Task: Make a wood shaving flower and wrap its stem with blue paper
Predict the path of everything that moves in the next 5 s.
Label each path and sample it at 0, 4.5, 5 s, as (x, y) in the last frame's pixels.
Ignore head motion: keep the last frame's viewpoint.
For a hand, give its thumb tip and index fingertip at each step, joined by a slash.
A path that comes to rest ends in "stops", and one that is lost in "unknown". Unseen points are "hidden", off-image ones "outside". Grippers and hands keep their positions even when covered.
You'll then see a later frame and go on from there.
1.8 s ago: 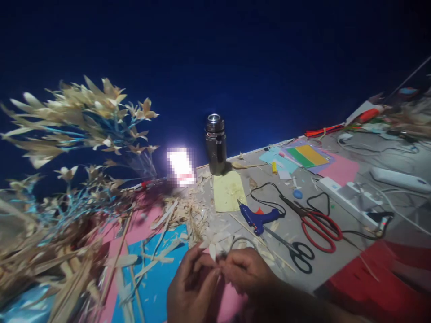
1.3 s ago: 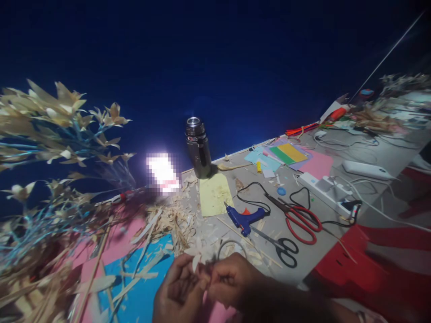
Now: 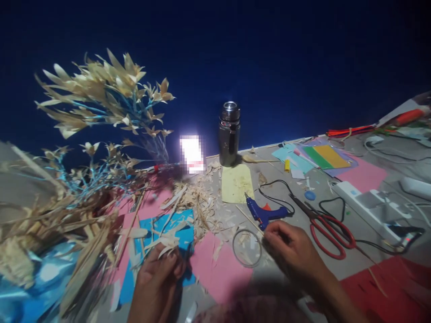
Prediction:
small wood shaving flower: (168, 242) outside outside
left hand: (182, 253)/(175, 250) outside outside

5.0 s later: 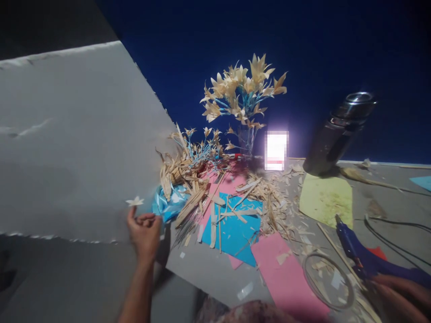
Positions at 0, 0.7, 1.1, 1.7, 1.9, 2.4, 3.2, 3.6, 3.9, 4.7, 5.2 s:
small wood shaving flower: (135, 202) (262, 215) hidden hidden hidden hidden hidden (263, 212) hidden hidden hidden
light blue ribbon strip: hidden (293, 235) (309, 238) (297, 258) (299, 258) (292, 269) (292, 256) (293, 252) (291, 249) (293, 245) (290, 242)
left hand: (160, 213)/(138, 204) (283, 230)/(260, 198) (277, 229)/(261, 205) (289, 237)/(269, 211) (287, 235)/(266, 210) (290, 240)/(268, 211) (281, 228)/(261, 206) (280, 224)/(262, 204) (277, 220)/(262, 202) (281, 219)/(266, 200) (280, 218)/(265, 199)

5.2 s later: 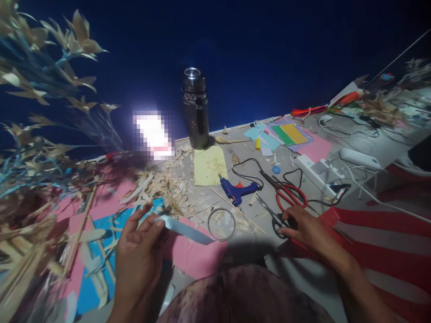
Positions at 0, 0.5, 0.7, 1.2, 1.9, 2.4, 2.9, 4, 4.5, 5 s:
small wood shaving flower: hidden (146, 214) (145, 213) (126, 218) (147, 224) (155, 225) (142, 230) (141, 225) (138, 216) (131, 224)
light blue ribbon strip: (185, 231) (184, 232) (183, 229) (159, 221) (175, 220) (185, 234) (182, 220) (183, 245) (161, 231) (165, 240)
black-handled scissors: (277, 220) (284, 228) (262, 228) (188, 255) (202, 246) (211, 260) hidden (244, 214) (215, 221) (209, 242)
left hand: (166, 217)/(151, 204) (167, 218)/(152, 205) (168, 216)/(154, 202) (142, 219)/(124, 210) (160, 231)/(146, 218) (167, 241)/(148, 226) (163, 236)/(142, 231) (162, 241)/(144, 226) (151, 230)/(137, 219) (144, 241)/(138, 219)
right hand: (282, 225)/(285, 223) (288, 232)/(288, 234) (267, 243)/(265, 243) (182, 272)/(193, 276) (218, 245)/(210, 266) (215, 274)/(220, 277) unknown

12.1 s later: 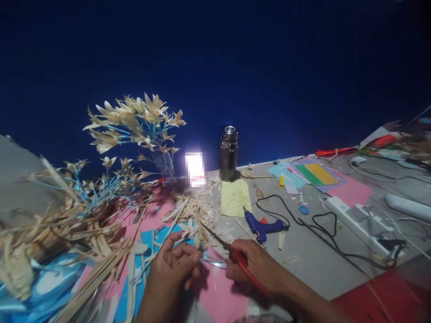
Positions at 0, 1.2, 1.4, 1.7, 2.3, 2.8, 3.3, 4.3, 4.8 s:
small wood shaving flower: (187, 233) (186, 230) (197, 229) (206, 232) (195, 232) (188, 235) stops
large red-handled scissors: (237, 257) (314, 241) (316, 248) stops
left hand: (202, 250)/(181, 234) (198, 235)/(188, 226) (208, 236)/(198, 226) (216, 244)/(205, 234) (198, 238)/(195, 240) (196, 238)/(193, 240) (193, 241)/(192, 242) stops
right hand: (224, 275)/(238, 271) (315, 246)/(315, 243) (277, 237)/(274, 240) (213, 239)/(215, 241) (208, 245)/(204, 246) (204, 250)/(200, 254) (202, 249)/(198, 254) (200, 251)/(199, 253) (201, 253)/(199, 255)

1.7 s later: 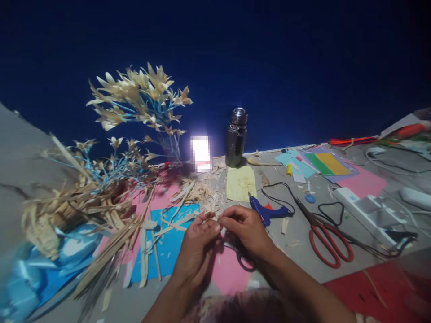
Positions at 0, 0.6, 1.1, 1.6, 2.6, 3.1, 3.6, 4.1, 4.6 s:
small wood shaving flower: (211, 214) (201, 213) (194, 215) (194, 217) (195, 217) (195, 218) stops
left hand: (222, 225)/(211, 215) (204, 218)/(201, 220) (202, 218)/(198, 219) (199, 221)/(198, 222) (200, 222)/(200, 222) (201, 222)/(200, 224) (202, 224)/(201, 223) (205, 221)/(201, 225) (207, 223)/(204, 222)
right hand: (219, 220)/(220, 222) (214, 225)/(209, 225) (210, 230)/(205, 233) (208, 228)/(204, 232) (206, 230)/(205, 232) (207, 232)/(205, 233) (206, 231)/(204, 232) (207, 230)/(205, 236) (209, 230)/(207, 238)

